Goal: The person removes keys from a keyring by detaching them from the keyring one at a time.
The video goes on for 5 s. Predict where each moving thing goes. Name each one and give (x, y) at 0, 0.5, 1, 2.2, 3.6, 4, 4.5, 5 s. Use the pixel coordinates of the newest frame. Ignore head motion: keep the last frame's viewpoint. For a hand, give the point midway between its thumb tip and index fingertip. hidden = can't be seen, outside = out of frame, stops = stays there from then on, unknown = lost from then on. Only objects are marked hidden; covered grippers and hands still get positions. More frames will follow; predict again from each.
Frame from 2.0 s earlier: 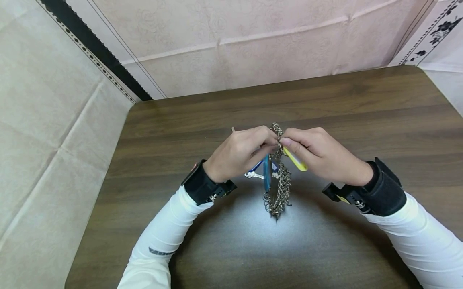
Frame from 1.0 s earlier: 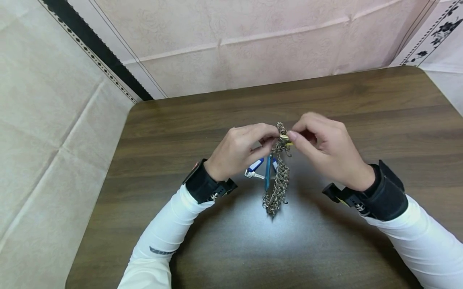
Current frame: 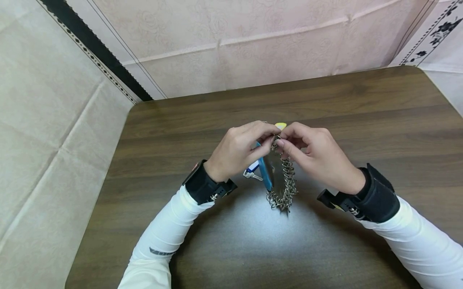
left hand: (275, 135) (274, 133) (270, 136) (269, 138) (269, 141) (269, 142) (274, 140) (274, 142)

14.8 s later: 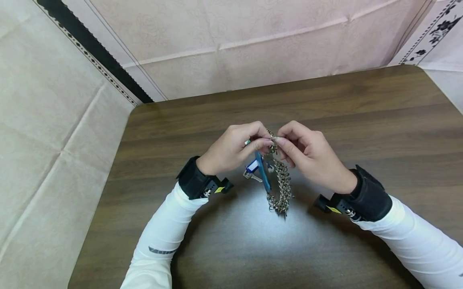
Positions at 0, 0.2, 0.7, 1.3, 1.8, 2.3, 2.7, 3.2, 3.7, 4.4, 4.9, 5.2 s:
yellow key tag: hidden hidden hidden hidden hidden hidden (252, 127) (225, 121) (227, 128) (235, 143) (235, 147) (225, 150)
left hand: (268, 145) (269, 147) (267, 146) (265, 147) (261, 145) (250, 129) (243, 120) (226, 109) (222, 117) (230, 135) (232, 140) (224, 140)

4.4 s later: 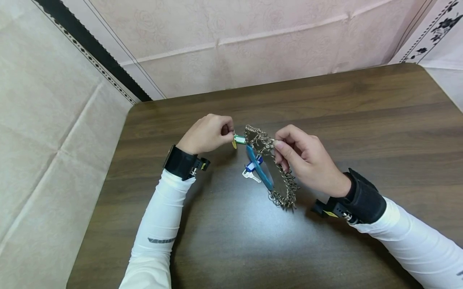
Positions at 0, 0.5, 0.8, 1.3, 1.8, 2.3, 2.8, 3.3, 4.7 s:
large metal keyring holder with blue handle: (271, 167) (271, 166) (271, 166) (271, 166) (272, 166) (272, 167) (272, 168) (271, 170) (252, 146)
yellow key tag: (234, 142) (235, 147) (224, 149) (223, 155) stops
left hand: (229, 134) (231, 140) (224, 140) (220, 141) (224, 136) (239, 126) (254, 136) (262, 143) (243, 114)

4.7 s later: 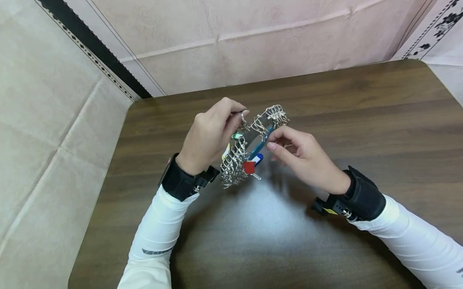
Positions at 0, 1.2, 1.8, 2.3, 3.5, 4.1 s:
large metal keyring holder with blue handle: (251, 143) (253, 147) (254, 149) (264, 163) (273, 177) (275, 176)
left hand: (242, 111) (247, 115) (250, 117) (261, 126) (265, 137) (266, 142)
right hand: (267, 145) (249, 171) (260, 170) (269, 160) (273, 156) (272, 154)

